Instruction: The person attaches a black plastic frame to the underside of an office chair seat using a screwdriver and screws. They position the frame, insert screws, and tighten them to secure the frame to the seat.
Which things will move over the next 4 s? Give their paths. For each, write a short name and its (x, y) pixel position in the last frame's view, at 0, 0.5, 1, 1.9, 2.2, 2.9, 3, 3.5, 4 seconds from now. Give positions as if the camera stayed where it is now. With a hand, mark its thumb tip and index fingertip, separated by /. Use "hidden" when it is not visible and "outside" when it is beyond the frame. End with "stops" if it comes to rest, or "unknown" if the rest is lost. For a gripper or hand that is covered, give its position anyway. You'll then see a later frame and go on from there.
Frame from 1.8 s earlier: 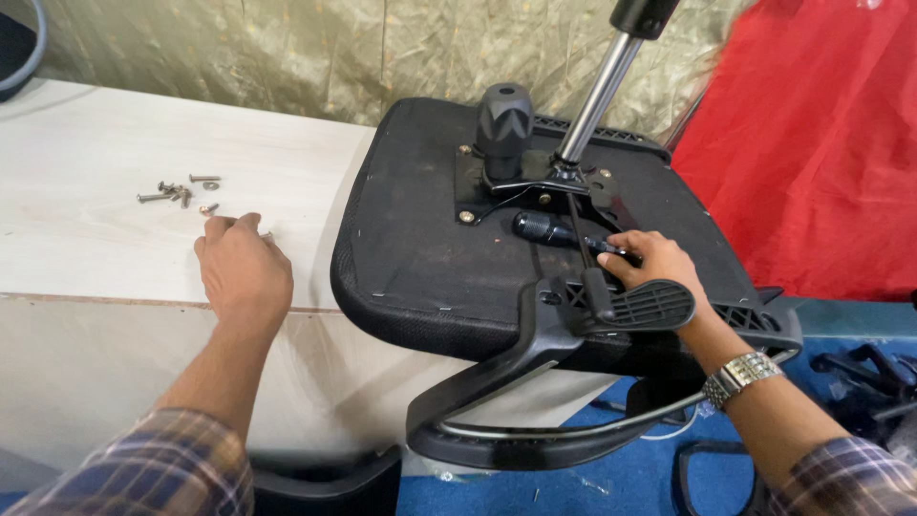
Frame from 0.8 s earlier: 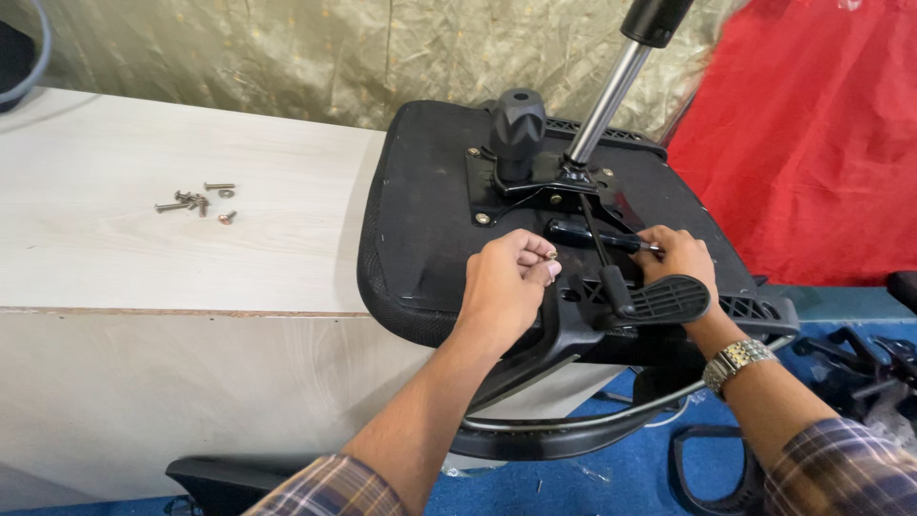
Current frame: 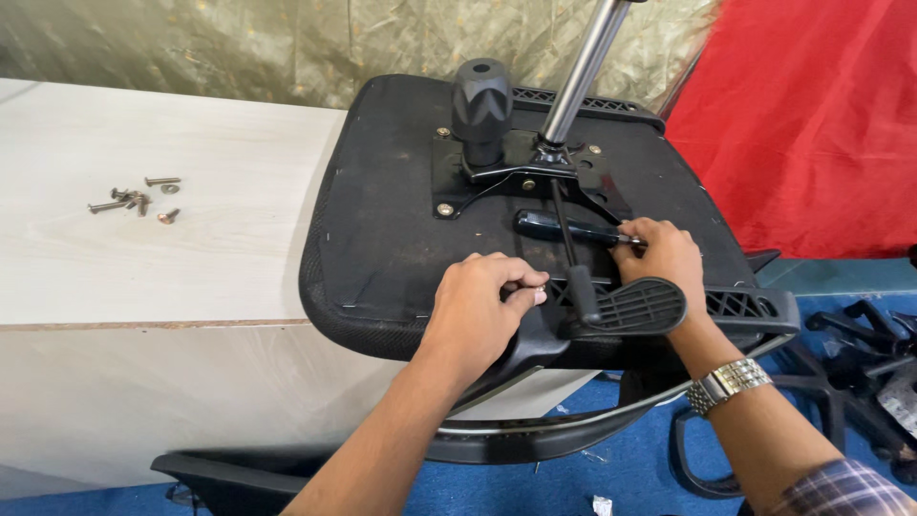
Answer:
black-handled screwdriver: (590, 234) (586, 237) (586, 235) (588, 237) (586, 235) (585, 233) (588, 238) (594, 227) (725, 195)
right hand: (620, 244)/(626, 231) (614, 246)/(618, 231) (615, 247)/(618, 233) (615, 249)/(617, 234) (614, 247)/(615, 233) (615, 247)/(616, 230) (613, 247)/(615, 231) (623, 239)/(627, 224) (734, 243)/(723, 249)

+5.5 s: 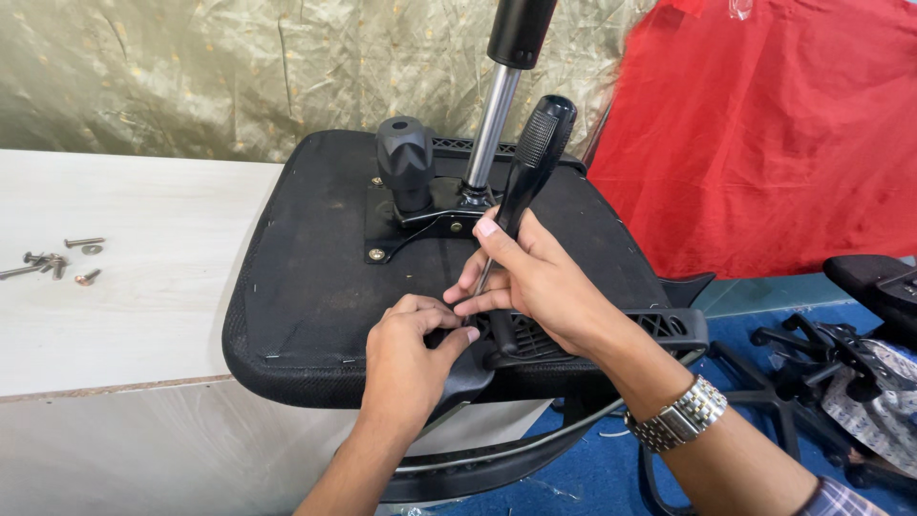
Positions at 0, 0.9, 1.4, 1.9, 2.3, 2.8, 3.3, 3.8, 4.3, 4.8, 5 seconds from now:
black-handled screwdriver: (516, 198) (500, 206) (502, 208) (502, 198) (494, 203) (495, 201) (490, 202) (485, 203) (474, 205) (495, 204) (491, 208)
right hand: (485, 222)/(477, 231) (469, 239)/(462, 226) (467, 237)/(470, 216) (485, 224)/(466, 208) (456, 240)/(465, 215) (478, 225)/(470, 204) (476, 237)/(473, 204) (467, 240)/(459, 211) (459, 231)/(465, 213) (474, 230)/(463, 200) (471, 234)/(468, 212)

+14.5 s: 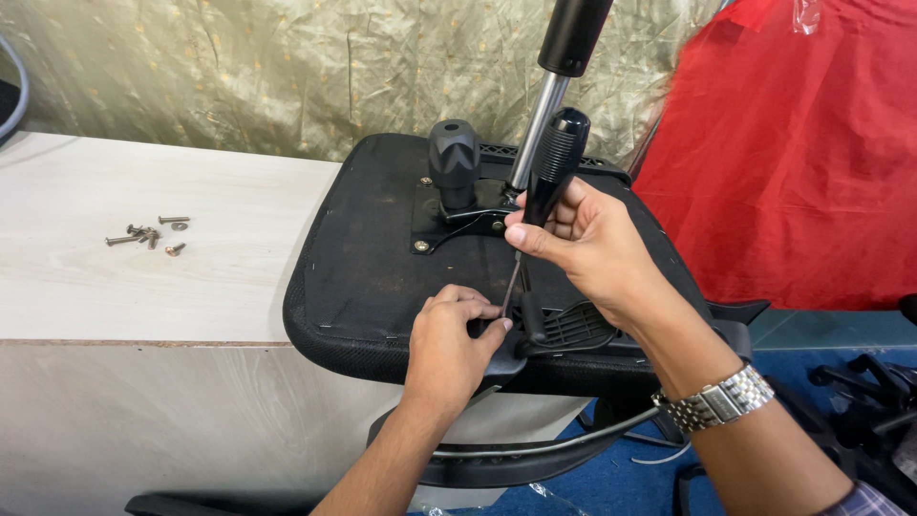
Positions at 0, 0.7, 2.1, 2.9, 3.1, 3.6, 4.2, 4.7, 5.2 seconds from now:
right hand: (512, 230)/(511, 202) (513, 240)/(508, 203) (518, 234)/(511, 200) (511, 238)/(574, 122) (515, 235)/(594, 99) (519, 225)/(517, 177) (509, 240)/(506, 209) stops

